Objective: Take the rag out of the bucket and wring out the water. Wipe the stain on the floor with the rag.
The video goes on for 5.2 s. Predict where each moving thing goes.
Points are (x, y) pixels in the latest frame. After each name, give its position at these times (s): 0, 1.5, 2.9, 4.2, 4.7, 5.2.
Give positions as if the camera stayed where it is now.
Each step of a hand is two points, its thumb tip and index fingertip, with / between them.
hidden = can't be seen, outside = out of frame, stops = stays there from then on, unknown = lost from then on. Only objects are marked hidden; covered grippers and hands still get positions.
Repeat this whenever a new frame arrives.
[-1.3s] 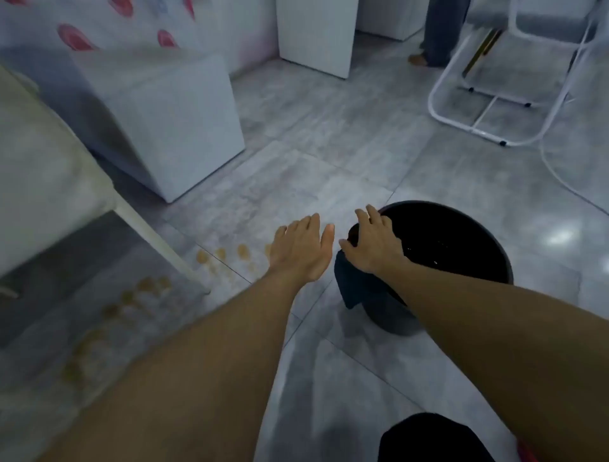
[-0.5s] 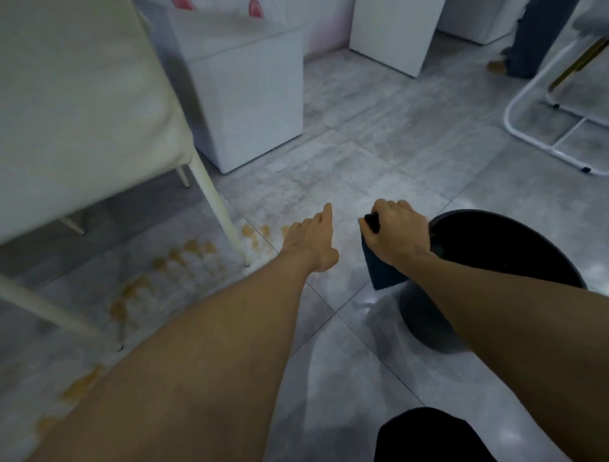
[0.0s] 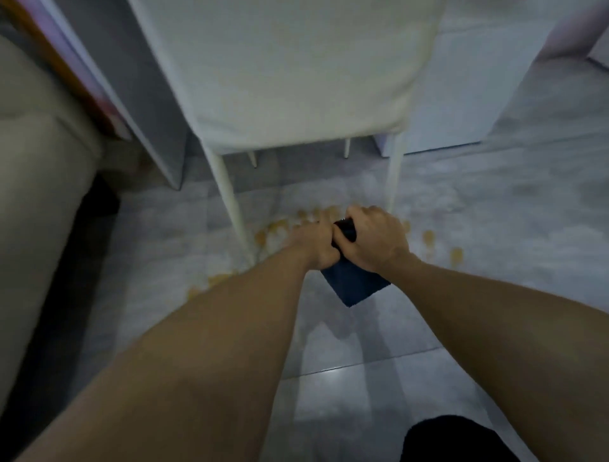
dark blue rag: (353, 267) (225, 317) (169, 326) (204, 307) (242, 293) (219, 271)
left hand: (330, 251)/(327, 226) (168, 355)/(143, 350) (152, 361)/(132, 359) (160, 374)/(138, 363) (197, 320)/(183, 305) (194, 314)/(182, 299)
right hand: (335, 229)/(354, 228) (196, 336)/(211, 305) (145, 350)/(150, 325) (179, 324)/(188, 301) (219, 306)/(229, 284) (200, 279)/(209, 262)

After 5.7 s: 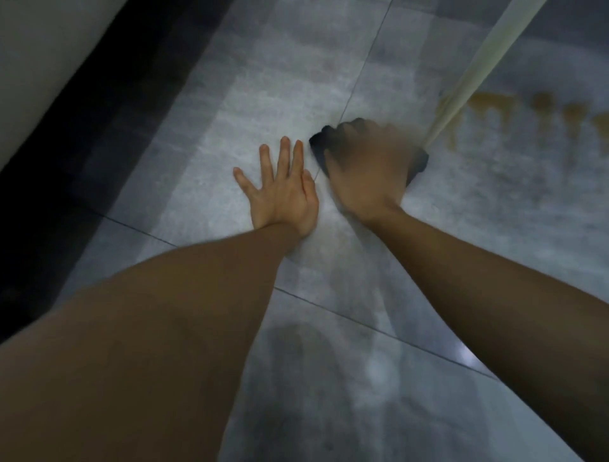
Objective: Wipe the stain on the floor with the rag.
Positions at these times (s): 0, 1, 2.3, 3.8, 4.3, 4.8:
dark blue rag: (367, 152) (496, 197) (494, 140) (461, 95) (547, 139) outside
left hand: (302, 172)/(293, 141) (411, 198)/(403, 163) (422, 155)/(407, 124) (433, 166)/(432, 156) (430, 174)/(439, 159) (506, 141)/(504, 109)
right hand: (330, 156)/(348, 135) (455, 190)/(476, 172) (460, 148)/(477, 122) (432, 99)/(443, 87) (515, 135)/(534, 123) (591, 118)/outside

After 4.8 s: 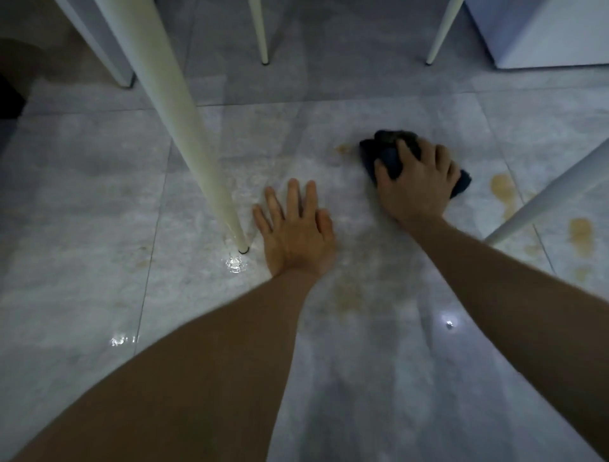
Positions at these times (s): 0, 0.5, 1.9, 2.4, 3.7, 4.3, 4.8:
dark blue rag: (411, 162) (386, 132) (388, 192) (420, 231) (593, 324) (574, 200) (534, 192)
left hand: (320, 210)/(308, 179) (321, 208)/(305, 178) (293, 241)/(301, 209) (319, 262)/(306, 225) (462, 280)/(466, 245) (471, 253)/(458, 224) (476, 255)/(460, 221)
right hand: (380, 164)/(402, 144) (355, 134)/(373, 117) (357, 195)/(374, 176) (384, 231)/(404, 211) (555, 316)/(578, 296) (540, 189)/(562, 179) (501, 192)/(514, 176)

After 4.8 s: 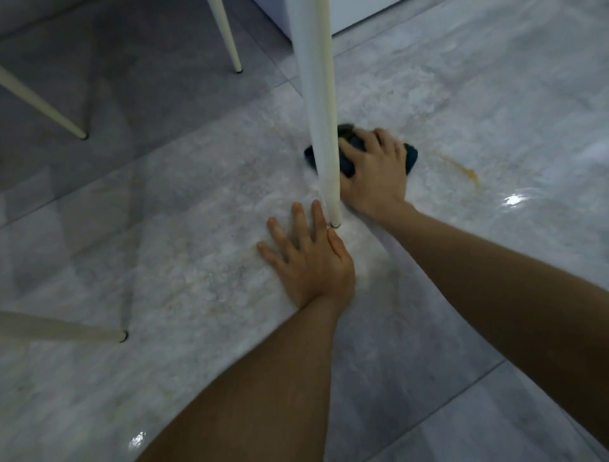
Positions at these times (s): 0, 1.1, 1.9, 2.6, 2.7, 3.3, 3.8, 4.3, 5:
dark blue rag: (358, 154) (492, 156) (440, 191) (388, 276) (369, 305) (278, 252) (221, 291) (151, 354) (76, 384)
left hand: (332, 234)/(313, 207) (372, 235)/(367, 213) (350, 254)/(365, 248) (310, 284)/(302, 248) (290, 290)/(282, 256) (191, 328)/(181, 296) (139, 379)/(128, 348) outside/(40, 447) outside
right hand: (331, 167)/(340, 146) (460, 153)/(483, 136) (413, 194)/(425, 172) (356, 289)/(367, 257) (340, 323)/(347, 289) (249, 268)/(262, 236) (190, 314)/(201, 277) (126, 392)/(129, 351) (49, 424)/(53, 380)

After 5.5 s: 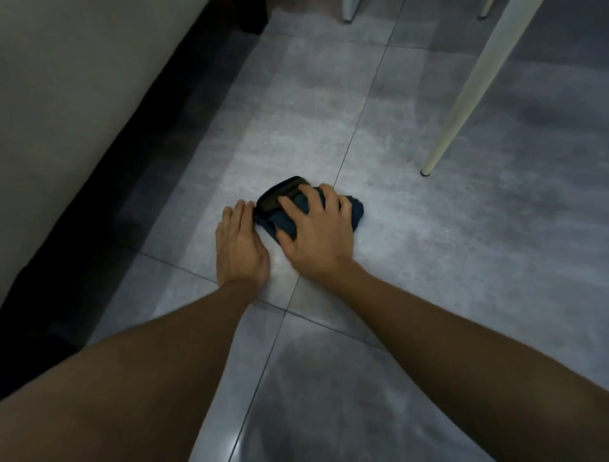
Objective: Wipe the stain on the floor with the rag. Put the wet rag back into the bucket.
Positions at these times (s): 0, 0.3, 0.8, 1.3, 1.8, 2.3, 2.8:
dark blue rag: (306, 210) (338, 259) (510, 272) (506, 292) outside hidden hidden
left hand: (246, 234)/(244, 204) (265, 239)/(262, 220) (491, 261)/(449, 251) (504, 240)/(479, 236) outside unknown
right hand: (283, 230)/(290, 206) (315, 278)/(320, 247) (483, 276)/(497, 249) (526, 248)/(537, 259) outside unknown

